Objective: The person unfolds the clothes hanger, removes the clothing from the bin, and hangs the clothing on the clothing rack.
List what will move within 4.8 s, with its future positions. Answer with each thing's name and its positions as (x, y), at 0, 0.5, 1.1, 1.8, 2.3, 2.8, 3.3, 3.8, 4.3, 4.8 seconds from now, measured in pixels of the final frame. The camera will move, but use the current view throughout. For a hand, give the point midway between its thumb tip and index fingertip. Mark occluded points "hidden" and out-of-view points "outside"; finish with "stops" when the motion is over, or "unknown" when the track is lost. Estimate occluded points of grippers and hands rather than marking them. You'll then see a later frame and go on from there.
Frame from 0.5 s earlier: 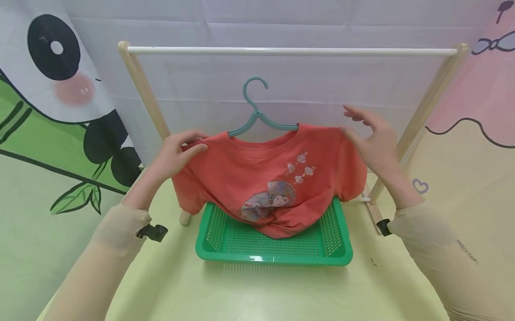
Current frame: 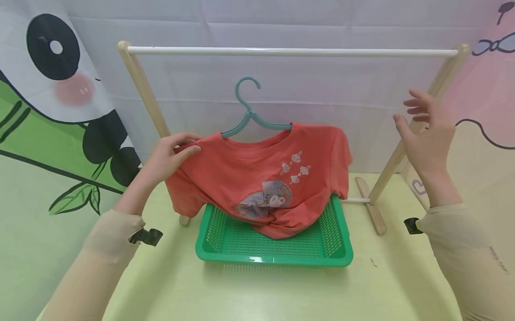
coral red printed T-shirt: (262, 176) (259, 173) (259, 168) (248, 153) (242, 147) (239, 146) (246, 155) (249, 154) stops
teal plastic clothes hanger: (251, 114) (248, 110) (249, 104) (238, 83) (233, 73) (236, 70) (249, 81) (251, 83) stops
left hand: (197, 144) (194, 142) (195, 137) (180, 120) (174, 111) (174, 105) (186, 109) (187, 109) (216, 129) (259, 152)
right hand: (395, 102) (422, 102) (422, 104) (416, 109) stops

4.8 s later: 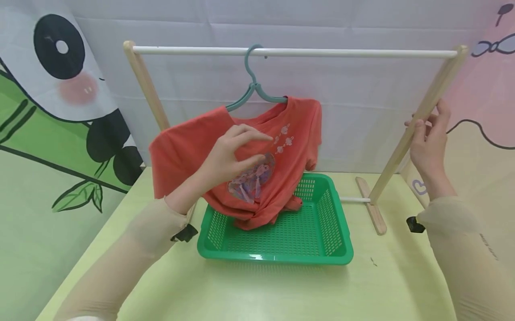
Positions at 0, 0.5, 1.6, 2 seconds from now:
coral red printed T-shirt: (256, 150) (256, 150) (251, 153) (255, 134)
left hand: (260, 150) (277, 188) (274, 194) (265, 160)

